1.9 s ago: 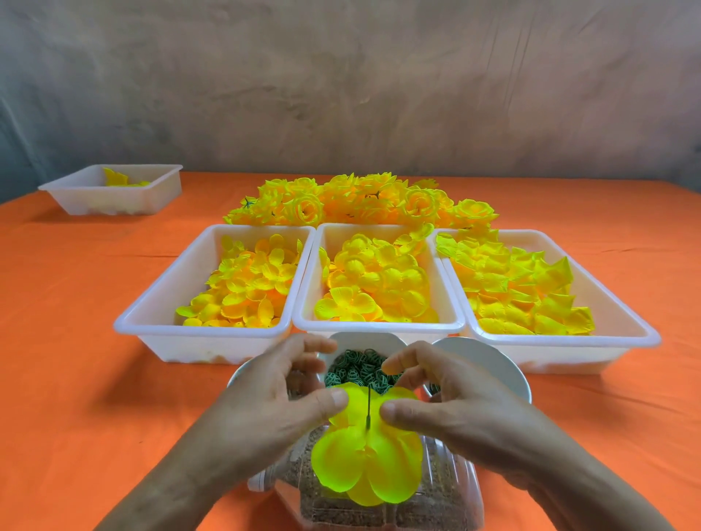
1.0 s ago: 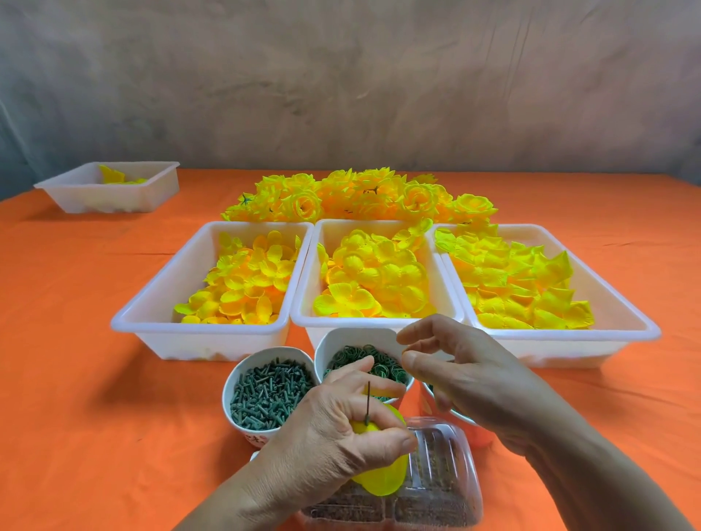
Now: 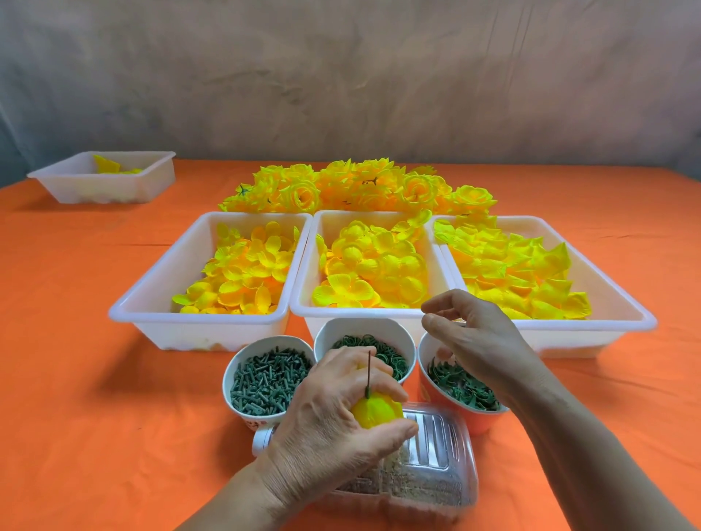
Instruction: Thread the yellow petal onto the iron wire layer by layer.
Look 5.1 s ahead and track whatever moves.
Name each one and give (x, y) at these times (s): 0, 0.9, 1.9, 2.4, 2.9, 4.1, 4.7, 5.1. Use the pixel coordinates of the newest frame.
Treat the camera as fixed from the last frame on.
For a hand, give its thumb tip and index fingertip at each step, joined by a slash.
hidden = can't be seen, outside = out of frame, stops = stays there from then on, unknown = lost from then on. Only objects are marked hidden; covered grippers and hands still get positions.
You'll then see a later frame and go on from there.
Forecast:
yellow rounded petal layers on wire: (376, 413) (379, 421) (385, 422) (386, 417) (384, 413) (369, 482) stops
yellow four-pointed petal layer: hidden hidden hidden hidden hidden (409, 311) (367, 357) (367, 352)
left hand: (415, 424)/(403, 396) (421, 427)/(402, 399) (429, 435)/(404, 401) (432, 435)/(404, 399) (427, 430)/(406, 408) (329, 316)/(337, 295) (360, 354)/(344, 303) (359, 354)/(342, 308)
right hand: (424, 316)/(419, 311) (403, 344)/(405, 345) (521, 298)/(512, 294) (494, 257)/(499, 239) (495, 254)/(494, 246) (430, 298)/(423, 256) (373, 339)/(373, 302) (366, 346)/(374, 309)

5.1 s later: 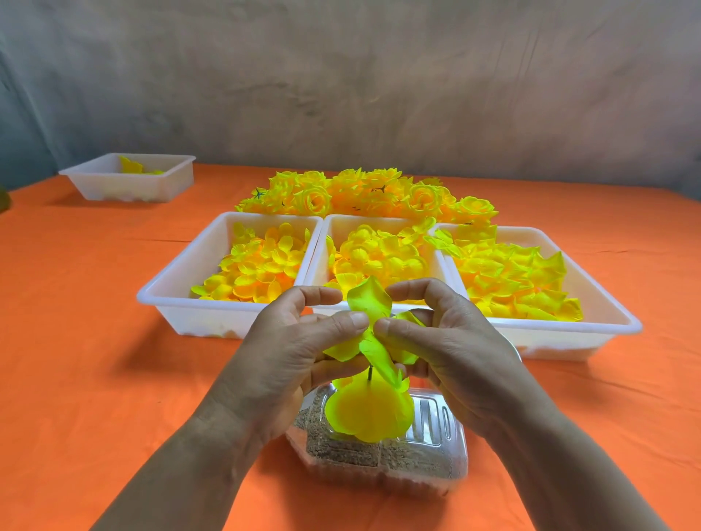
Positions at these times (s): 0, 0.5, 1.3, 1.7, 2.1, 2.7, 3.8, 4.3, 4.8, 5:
yellow four-pointed petal layer: (371, 328) (370, 333) (371, 338) (373, 342) (370, 367) (370, 381) (369, 388) (374, 414) hidden hidden
left hand: (365, 326)/(350, 292) (358, 338)/(353, 297) (369, 343)/(359, 307) (381, 351)/(362, 308) (361, 363)/(358, 333) (360, 370)/(355, 341) (367, 372)/(349, 333) (415, 395)/(409, 384) unknown
right hand: (370, 324)/(379, 293) (370, 320)/(379, 288) (374, 322)/(382, 292) (376, 324)/(381, 297) (376, 343)/(381, 320) (374, 358)/(378, 335) (378, 356)/(379, 353) (443, 291)/(440, 297) unknown

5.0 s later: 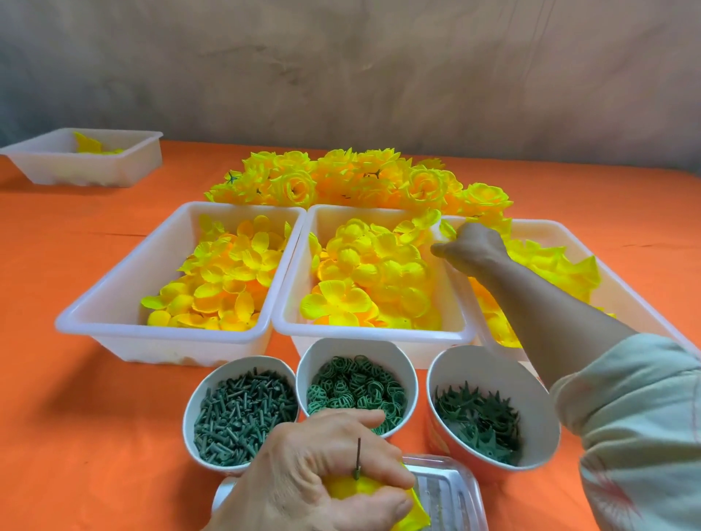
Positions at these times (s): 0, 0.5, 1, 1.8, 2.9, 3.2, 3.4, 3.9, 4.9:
yellow four-pointed petal layer: hidden hidden (447, 291) (356, 401) (353, 445) (357, 457) (359, 443) stops

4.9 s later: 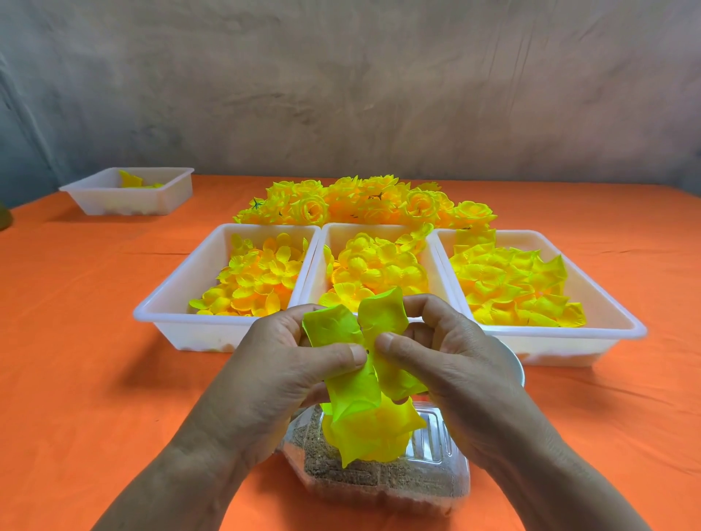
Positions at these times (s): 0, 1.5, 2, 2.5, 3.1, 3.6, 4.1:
yellow four-pointed petal layer: (366, 351) (366, 372) (367, 382) (366, 386) (365, 392) (366, 395) (365, 407)
left hand: (382, 364)/(372, 326) (360, 379)/(359, 345) (360, 385)/(351, 343) (366, 374)/(348, 326) (364, 378)/(353, 326) (363, 376)/(367, 345) (362, 386)/(365, 360)
right hand: (373, 336)/(371, 315) (371, 353)/(377, 324) (370, 355)/(379, 327) (382, 372)/(385, 337) (374, 383)/(380, 343) (380, 380)/(366, 352) (381, 392)/(378, 394)

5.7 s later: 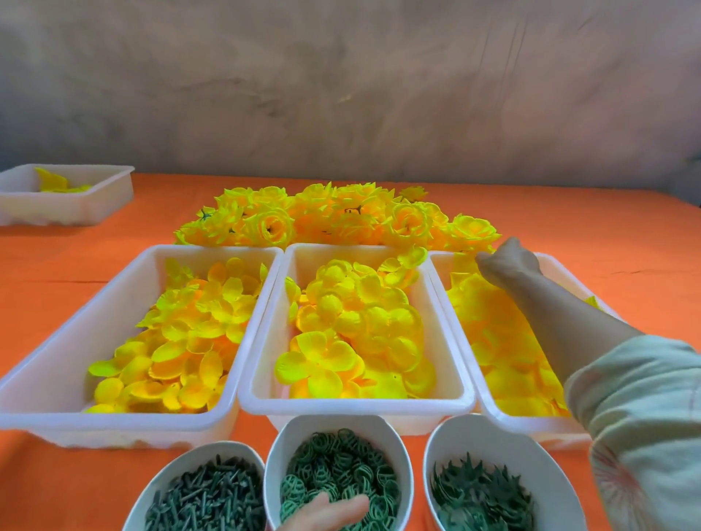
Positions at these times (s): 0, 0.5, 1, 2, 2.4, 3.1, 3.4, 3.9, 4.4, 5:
yellow four-pointed petal layer: (473, 261) (514, 247) (475, 345) outside outside outside outside outside outside outside
right hand: (486, 256)/(505, 251) (495, 249)/(511, 244) (458, 325)/(441, 302) outside/(395, 471) outside/(349, 427) outside/(337, 496) outside/(342, 522) outside outside outside/(353, 527)

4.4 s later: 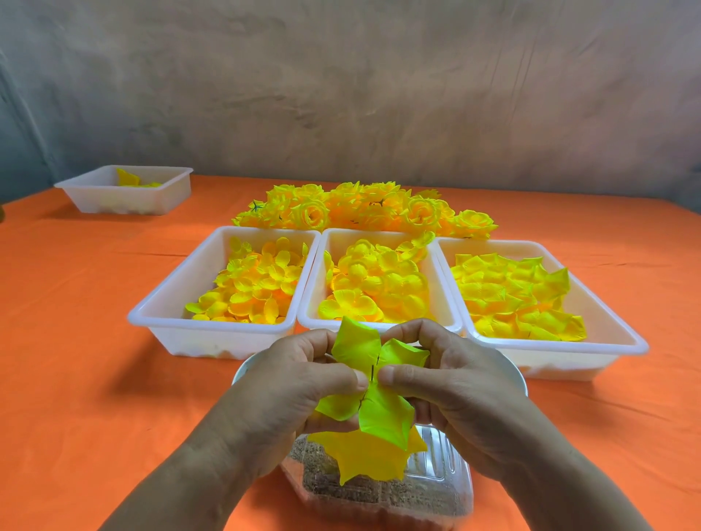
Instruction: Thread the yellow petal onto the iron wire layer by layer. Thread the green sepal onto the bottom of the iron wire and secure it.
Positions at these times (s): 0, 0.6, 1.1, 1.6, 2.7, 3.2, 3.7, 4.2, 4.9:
yellow four-pointed petal layer: (372, 382) (371, 390) (372, 395) (371, 406) (373, 409) (374, 413) stops
left hand: (367, 386)/(382, 353) (373, 387)/(376, 363) (366, 398)/(370, 365) (365, 407)/(363, 373) (416, 432)/(418, 400) unknown
right hand: (372, 374)/(375, 344) (374, 367)/(380, 342) (375, 365)/(383, 337) (379, 390)/(383, 353) (434, 345)/(432, 337) (437, 351)/(435, 349) (467, 368)/(456, 370) (443, 374)/(428, 368) (454, 341)/(459, 352)

